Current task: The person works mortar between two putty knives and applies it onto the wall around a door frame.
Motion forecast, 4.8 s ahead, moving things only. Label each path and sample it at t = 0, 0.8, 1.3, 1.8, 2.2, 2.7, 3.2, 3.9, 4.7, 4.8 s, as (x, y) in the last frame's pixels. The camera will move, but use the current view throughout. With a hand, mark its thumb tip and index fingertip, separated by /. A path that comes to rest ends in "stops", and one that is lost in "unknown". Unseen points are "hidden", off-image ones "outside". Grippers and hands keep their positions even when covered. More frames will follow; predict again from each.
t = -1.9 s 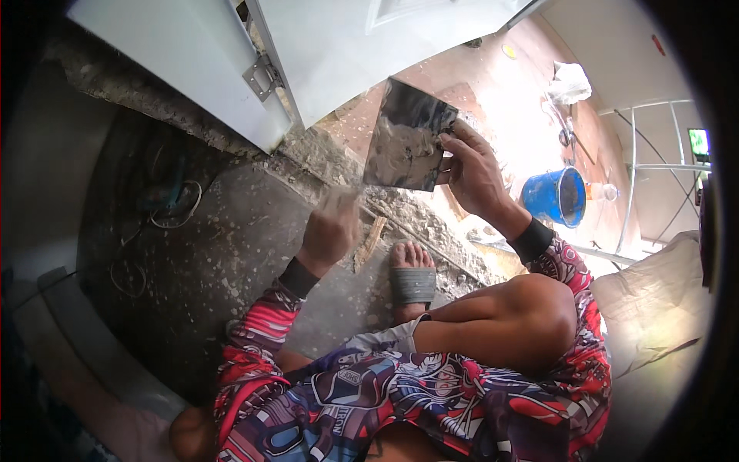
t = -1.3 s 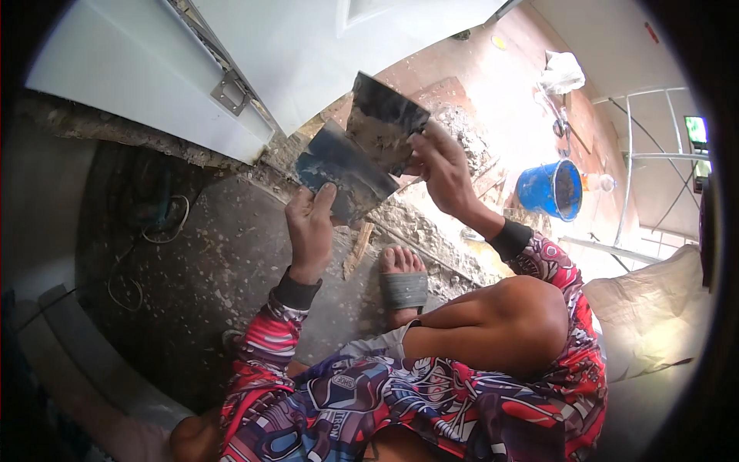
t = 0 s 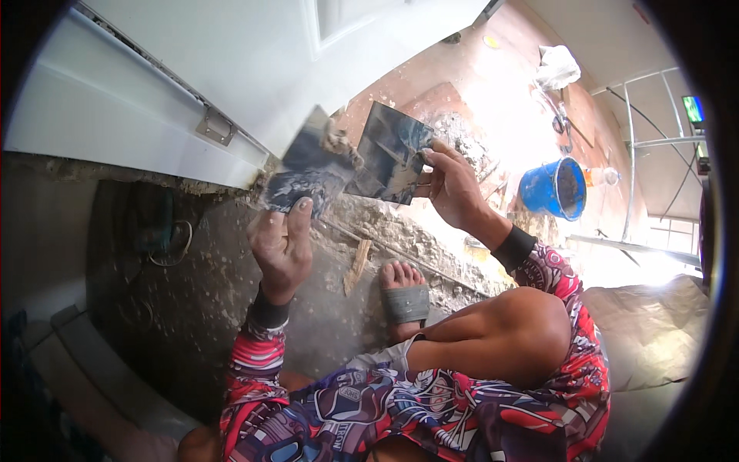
dark steel putty knife blade: (309, 167) (332, 180) (309, 161) (369, 195) (329, 181) (314, 190) (295, 217) (265, 214) (208, 246) (226, 259)
bluish steel putty knife blade: (389, 154) (364, 156) (382, 193) (374, 146) (382, 157) (408, 153) (368, 191) (330, 240) (335, 222) (345, 222)
left hand: (306, 204)/(305, 203) (319, 196)/(321, 195) (293, 185)/(298, 188) (318, 215)/(330, 186) (303, 225)/(311, 187) (300, 216)/(299, 206) (284, 226)/(284, 212) (259, 230)/(261, 219) (199, 262)/(198, 236) (211, 270)/(212, 240)
right hand: (427, 152)/(413, 143) (390, 182)/(391, 180) (409, 196)/(397, 184) (406, 166)/(405, 165) (417, 159)/(406, 147) (437, 148)/(406, 141) (386, 159)/(365, 163) (344, 231)/(330, 210) (366, 189)/(353, 185) (369, 191)/(362, 184)

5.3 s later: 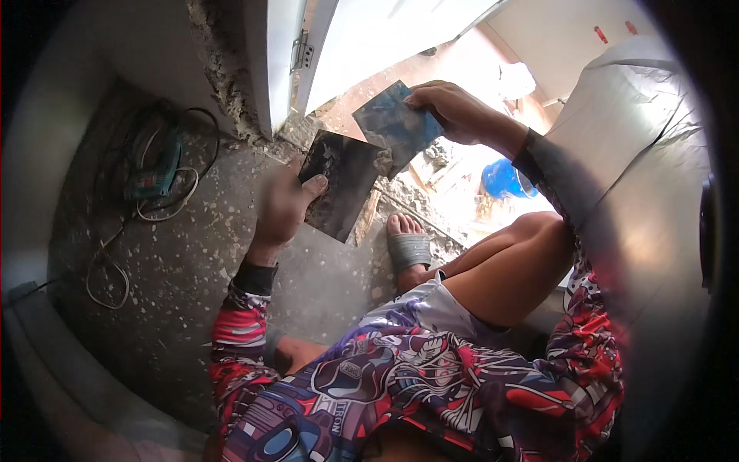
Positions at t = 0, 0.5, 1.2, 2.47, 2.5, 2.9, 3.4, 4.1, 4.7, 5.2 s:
dark steel putty knife blade: (339, 184) (327, 159) hidden hidden hidden hidden hidden hidden hidden (178, 192)
bluish steel putty knife blade: (397, 125) (402, 115) (397, 98) (388, 98) (389, 98) (388, 99) (384, 101) (387, 101) (384, 95) (453, 101)
left hand: (324, 177)/(329, 164) (301, 165)/(310, 139) unknown
right hand: (411, 102)/(410, 110) (421, 100)/(407, 102) (420, 88)/(400, 88) (411, 86)/(392, 84) (411, 85)/(393, 84) (410, 87)/(392, 87) (406, 88)/(389, 87) (410, 89)/(389, 86) (407, 83)/(389, 84) (482, 93)/(461, 90)

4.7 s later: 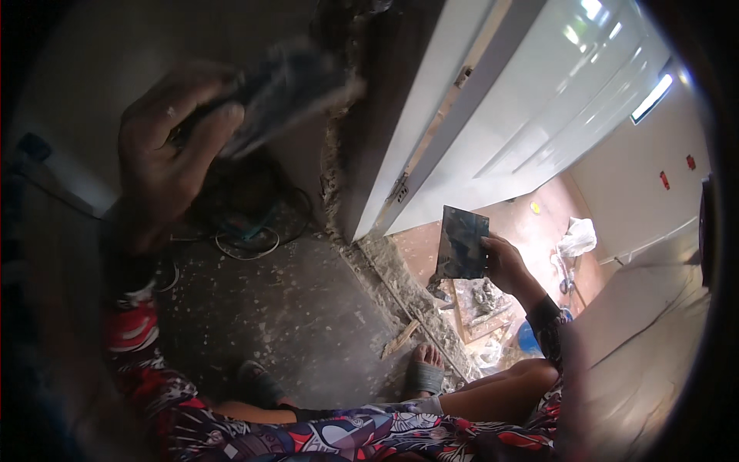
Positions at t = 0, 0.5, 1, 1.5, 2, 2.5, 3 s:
dark steel putty knife blade: (283, 102) (272, 249) (301, 255) (314, 284) (316, 304) (321, 304) (453, 276)
bluish steel putty knife blade: (463, 244) (514, 267) (572, 307) (564, 330) (588, 354) (591, 319) (509, 322)
left hand: (207, 93)/(211, 68) (265, 239)/(268, 239) (278, 253)/(283, 245) (301, 273)/(314, 264) (303, 297)/(311, 297) (307, 300)/(308, 296) (443, 272)/(445, 268)
right hand: (484, 239)/(471, 234) (539, 266)/(525, 258) (592, 325)/(579, 316) (584, 343)/(573, 330) (564, 378)/(553, 367) (596, 332)/(587, 328) (514, 328)/(512, 327)

